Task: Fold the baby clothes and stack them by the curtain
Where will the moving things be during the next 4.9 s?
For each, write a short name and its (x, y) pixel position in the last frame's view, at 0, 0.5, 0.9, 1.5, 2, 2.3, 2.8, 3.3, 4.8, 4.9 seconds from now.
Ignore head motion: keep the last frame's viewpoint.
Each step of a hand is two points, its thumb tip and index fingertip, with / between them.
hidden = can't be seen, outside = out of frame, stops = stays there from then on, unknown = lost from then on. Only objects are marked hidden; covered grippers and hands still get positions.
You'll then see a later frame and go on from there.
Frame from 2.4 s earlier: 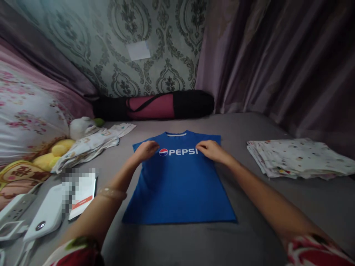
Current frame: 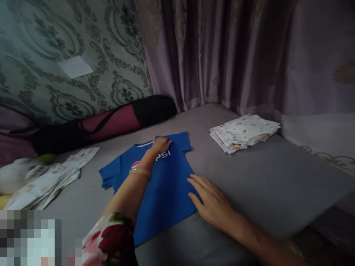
blue Pepsi T-shirt: (158, 181) (154, 177) (157, 179) (149, 186) (149, 186) (154, 183) (154, 183) (152, 184) (151, 184) (143, 186)
left hand: (172, 141)/(171, 139) (192, 139)/(186, 136) (182, 133)/(182, 134) (153, 141)/(152, 143) (158, 137)/(158, 135) (167, 135)/(165, 137) (166, 137)/(165, 136) (152, 133)/(152, 135) (145, 149)/(147, 146) (145, 150)/(145, 147)
right hand: (191, 193)/(187, 181) (200, 186)/(202, 191) (199, 194)/(196, 183) (184, 213)/(169, 202) (184, 212)/(172, 212) (185, 211)/(173, 204) (181, 216)/(173, 216) (181, 194)/(174, 195) (158, 146)/(160, 138) (158, 145)/(160, 138)

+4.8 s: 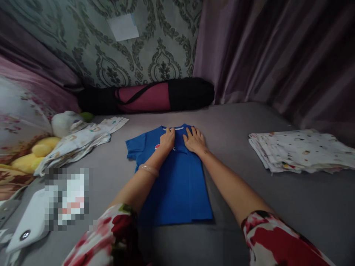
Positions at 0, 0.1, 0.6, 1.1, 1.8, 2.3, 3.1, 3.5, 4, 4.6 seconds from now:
blue Pepsi T-shirt: (173, 174) (166, 173) (166, 173) (166, 173) (166, 173) (166, 173) (164, 175) (170, 177) (171, 172) (179, 174)
left hand: (171, 134)/(173, 132) (171, 135)/(172, 132) (217, 207)/(208, 183) (225, 219)/(212, 188) (216, 213)/(207, 186) (212, 209)/(204, 184) (123, 201)/(123, 199) (129, 204)/(127, 210) (131, 200)/(134, 200) (154, 204)/(158, 197)
right hand: (184, 135)/(187, 128) (184, 134)/(187, 127) (174, 142)/(178, 134) (172, 143)/(176, 133) (177, 137)/(183, 128) (173, 142)/(175, 133) (175, 191)/(169, 172) (129, 145)/(130, 148) (130, 146)/(128, 145) (167, 132)/(167, 137)

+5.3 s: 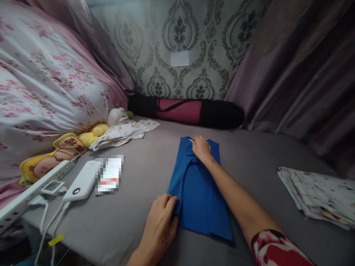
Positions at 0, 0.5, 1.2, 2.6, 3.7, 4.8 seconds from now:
left hand: (171, 214)/(180, 201) (177, 212)/(184, 209) (180, 202)/(183, 201) (181, 150)/(186, 145) (190, 155)/(189, 149) (197, 186)/(189, 168)
right hand: (194, 142)/(193, 141) (182, 138)/(183, 139) (182, 137)/(181, 137) (198, 143)/(197, 143) (195, 161)/(192, 161) (187, 148)/(189, 142)

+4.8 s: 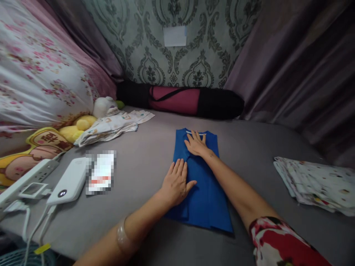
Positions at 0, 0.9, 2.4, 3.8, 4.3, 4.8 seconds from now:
left hand: (197, 180)/(187, 162) (198, 233)/(196, 199) (191, 218)/(190, 191) (170, 219)/(180, 213) (157, 213)/(180, 208) (166, 204)/(177, 203)
right hand: (184, 141)/(186, 134) (173, 137)/(175, 130) (200, 208)/(203, 185) (234, 225)/(217, 215) (235, 227)/(215, 208) (234, 221)/(216, 206)

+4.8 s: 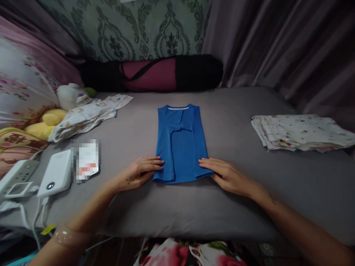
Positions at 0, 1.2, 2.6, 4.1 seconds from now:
blue Pepsi T-shirt: (181, 145) (182, 142) (181, 134) (178, 132)
left hand: (154, 173)/(164, 170) (156, 171)/(162, 163) (157, 146)/(156, 140) (141, 142)/(142, 135)
right hand: (215, 173)/(198, 165) (212, 170)/(199, 164) (207, 149)/(203, 142) (161, 164)/(151, 152)

